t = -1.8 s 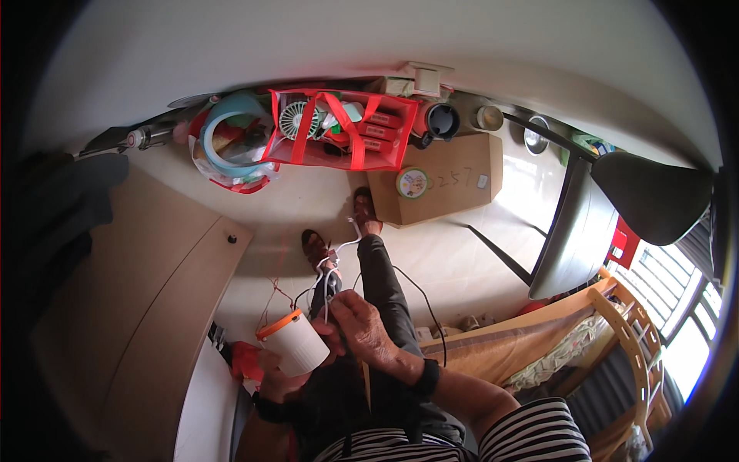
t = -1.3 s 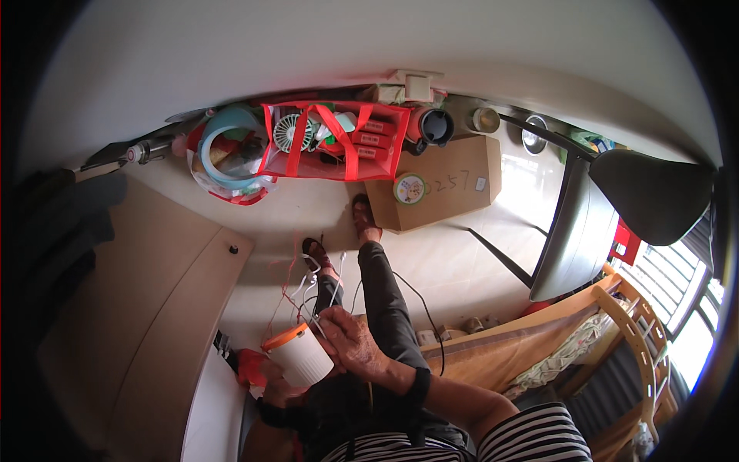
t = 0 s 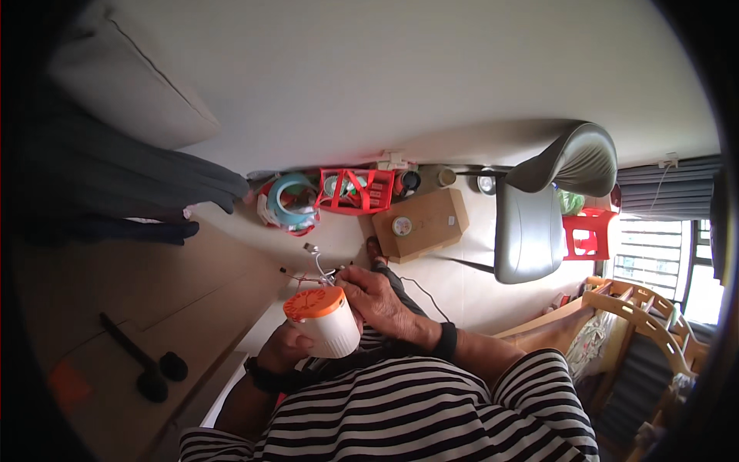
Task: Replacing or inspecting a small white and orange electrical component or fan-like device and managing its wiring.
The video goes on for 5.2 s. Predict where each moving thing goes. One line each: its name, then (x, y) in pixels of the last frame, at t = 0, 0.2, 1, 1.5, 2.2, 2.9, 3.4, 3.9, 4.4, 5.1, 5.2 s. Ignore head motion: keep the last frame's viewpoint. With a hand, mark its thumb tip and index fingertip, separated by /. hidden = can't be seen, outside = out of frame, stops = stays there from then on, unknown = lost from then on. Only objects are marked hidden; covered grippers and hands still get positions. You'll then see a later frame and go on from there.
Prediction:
white and orange portable fan: (322, 320) (306, 284) (253, 251) (327, 246) (343, 265) (312, 288) (312, 289) (317, 293) (307, 275) (321, 264) (318, 260)
white charging cable: (320, 266) (321, 266) (329, 265) (404, 285) (429, 216) (374, 213) (405, 248) (401, 234) (389, 226) (376, 215) (381, 211)
left hand: (316, 334)/(329, 312) (308, 321)/(304, 269) (218, 261)/(282, 211) (333, 282)/(337, 209) (335, 316)/(344, 215) (341, 350)/(308, 225) (294, 351)/(324, 232) (303, 346)/(332, 236) (309, 319)/(313, 229) (300, 305)/(315, 215) (324, 318)/(320, 214)
right hand: (341, 286)/(336, 283) (364, 258)/(358, 266) (375, 274)/(367, 293) (425, 276)/(409, 296) (463, 262)/(436, 277) (413, 305)/(396, 312) (406, 319)/(402, 341) (407, 318)/(401, 343) (393, 308)/(388, 318) (388, 300)/(383, 282) (389, 304)/(381, 294)

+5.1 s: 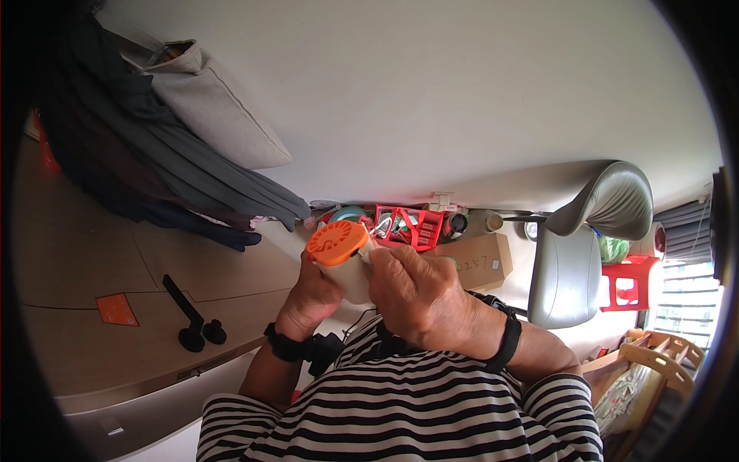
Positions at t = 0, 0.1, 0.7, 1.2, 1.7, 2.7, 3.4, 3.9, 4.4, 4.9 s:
white and orange portable fan: (344, 256) (341, 252) (332, 249) (324, 253) (324, 258) (260, 236) (199, 288) (199, 269) (279, 246) (313, 247)
white charging cable: (381, 224) (383, 221) (374, 211) (356, 205) (354, 214) (339, 206) (335, 217) (313, 216) (344, 219) (350, 210)
black charging cable: hidden hidden hidden hidden hidden (332, 258) (339, 284) (304, 298) hidden hidden
left hand: (322, 276)/(347, 226) (335, 286)/(350, 225) (343, 292)/(342, 226) (351, 284)/(335, 224) (346, 287)/(332, 229) (225, 262)/(280, 204) (156, 357)/(222, 249) (172, 288)/(202, 230) (254, 259)/(280, 216) (331, 288)/(329, 221)
right hand: (380, 281)/(375, 263) (377, 279)/(373, 271) (370, 261)/(361, 281) (373, 265)/(369, 286) (375, 271)/(374, 287) (402, 229)/(396, 239) (379, 241)/(373, 250) (433, 184)/(412, 181) (394, 239)/(383, 253) (350, 265)/(341, 282)

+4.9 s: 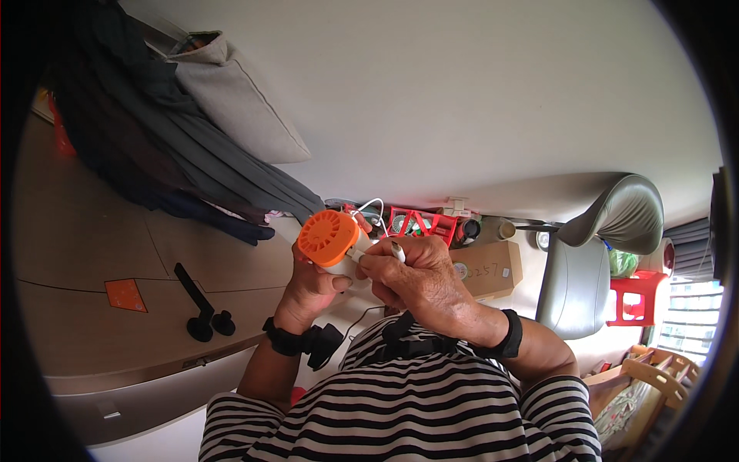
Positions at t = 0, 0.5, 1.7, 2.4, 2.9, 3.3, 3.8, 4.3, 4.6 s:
white and orange portable fan: (334, 243) (327, 250) (335, 257) (336, 262) (332, 266) (317, 288) (320, 279) (330, 266) (325, 265)
white charging cable: (374, 208) (374, 288) (395, 326) (399, 328) (389, 327) (356, 265) (360, 266) (380, 315) (371, 313)
left hand: (350, 284)/(351, 218) (351, 278)/(342, 231) (353, 298)/(348, 237) (359, 287)/(355, 251) (356, 291)/(349, 252) (343, 314)/(326, 263) (343, 302)/(315, 254) (319, 284)/(331, 237) (319, 287)/(330, 235)
right hand: (372, 262)/(362, 278) (374, 271)/(371, 289) (374, 276)/(368, 294) (382, 278)/(379, 293) (373, 276)/(372, 290) (356, 299)/(357, 310) (354, 280)/(356, 293) (362, 276)/(352, 277) (350, 276)/(346, 283)

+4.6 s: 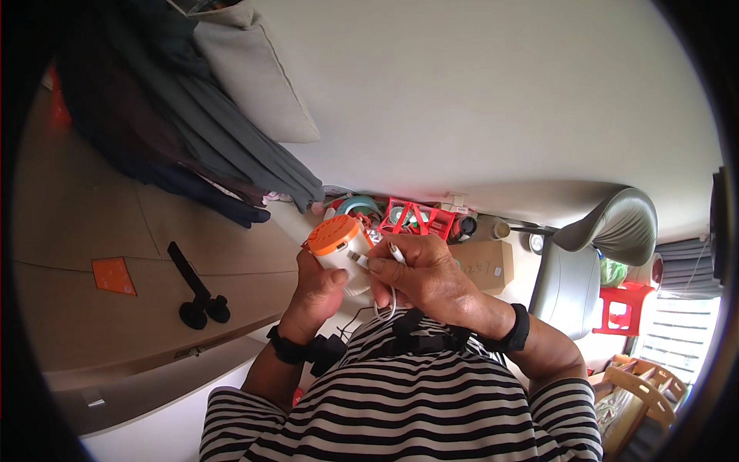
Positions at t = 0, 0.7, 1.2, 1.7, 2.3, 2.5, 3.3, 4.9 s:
white and orange portable fan: (342, 251) (325, 232) (324, 230) (325, 239) (313, 282) (325, 281) (366, 263) (366, 257)
white charging cable: (390, 304) (380, 314) (381, 313) (380, 318) (431, 262) (454, 260) (487, 281) (429, 264)
black charging cable: hidden hidden hidden hidden (365, 286) (365, 285) (404, 255) (392, 227)
left hand: (337, 273)/(346, 219) (362, 265)/(329, 210) (361, 262)/(319, 204) (357, 268)/(320, 214) (298, 296)/(324, 270) (315, 293)/(331, 272) (361, 262)/(368, 260) (357, 253)/(374, 255)
right hand: (372, 263)/(365, 271) (365, 252)/(359, 272) (373, 249)/(368, 267) (375, 258)/(369, 274) (515, 245)/(509, 249) (509, 261)/(505, 263) (505, 276)/(501, 279) (443, 265)/(433, 257)

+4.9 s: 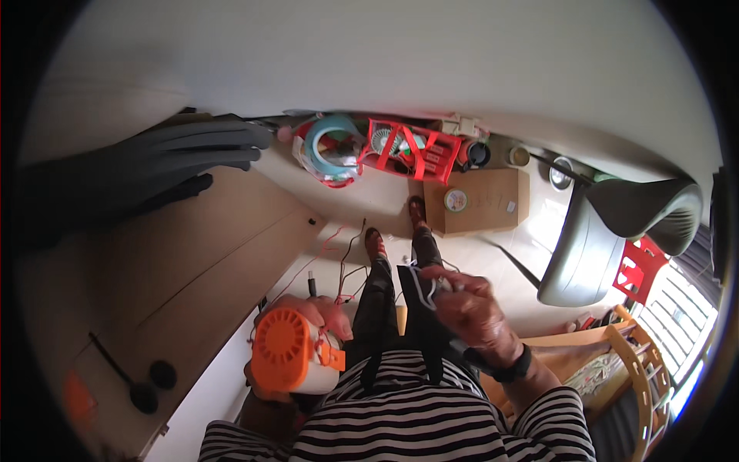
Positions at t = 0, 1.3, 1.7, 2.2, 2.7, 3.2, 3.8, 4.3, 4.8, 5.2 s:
white and orange portable fan: (294, 351) (192, 410) (207, 396) (216, 395) (221, 403) (203, 399) (198, 388) (261, 362) (376, 275) (374, 277)
white charging cable: (420, 286) hidden (323, 442) outside outside outside outside (478, 287) (432, 219) (432, 205)
black charging cable: (343, 266) (240, 384) (306, 450) (275, 448) (286, 449) (334, 460) (345, 434) (432, 295) (413, 246) (419, 249)
left hand: (275, 357)/(313, 329) (172, 424)/(199, 354) (226, 434)/(197, 342) (278, 431)/(207, 370) (285, 427)/(196, 379) (233, 430)/(191, 362) (209, 416)/(184, 342) (242, 396)/(273, 301) (364, 287)/(390, 259) (371, 295)/(388, 265)
right hand: (443, 293)/(427, 270) (272, 374)/(280, 369) (277, 437)/(280, 429) outside/(268, 461) outside/(284, 458) outside outside/(310, 451) (444, 288)/(433, 281) (416, 250)/(413, 245) (434, 231)/(430, 231)

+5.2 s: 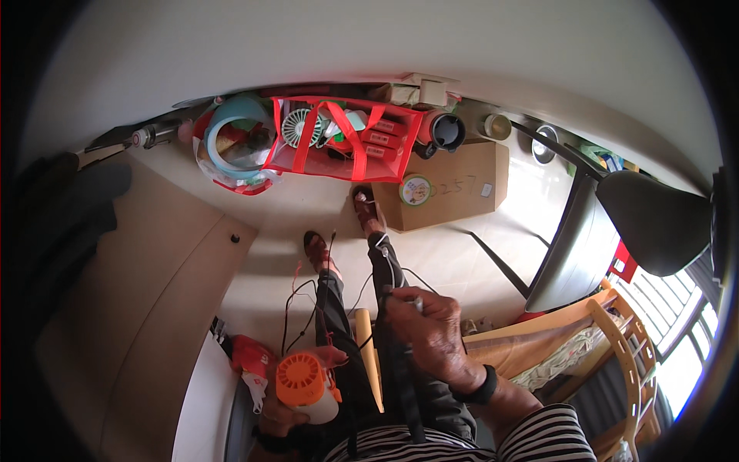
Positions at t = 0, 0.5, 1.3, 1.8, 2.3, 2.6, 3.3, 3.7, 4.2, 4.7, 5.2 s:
white and orange portable fan: (306, 387) (300, 378) (283, 373) (286, 371) (291, 375) (294, 378) (302, 380) (309, 383) (321, 383) (317, 381) (314, 378)
white charging cable: (386, 252) (435, 227) (496, 239) (467, 223) (412, 178) hidden hidden hidden (411, 171) hidden hidden
black charging cable: (369, 335) (392, 310) (428, 311) (384, 278) (282, 312) (284, 311) (318, 311) (299, 315) (344, 296) (297, 301) (341, 279)
left hand: (307, 420)/(325, 357) (301, 408)/(316, 354) (277, 393)/(291, 356) (280, 390)/(294, 351) (284, 393)/(292, 362) (290, 396)/(293, 370) (300, 400)/(296, 383) (306, 401)/(303, 387) (324, 396)/(322, 386) (322, 396)/(323, 389) (319, 390)/(320, 382)
right hand: (392, 303)/(385, 298) (449, 249)/(440, 252) (542, 250)/(533, 252) (480, 223)/(476, 227) (401, 179)/(405, 179) (364, 167)/(378, 165) (382, 155)/(379, 156) (364, 153)/(364, 152) (384, 123)/(387, 125) (396, 138)/(399, 136) (359, 156)/(356, 157)

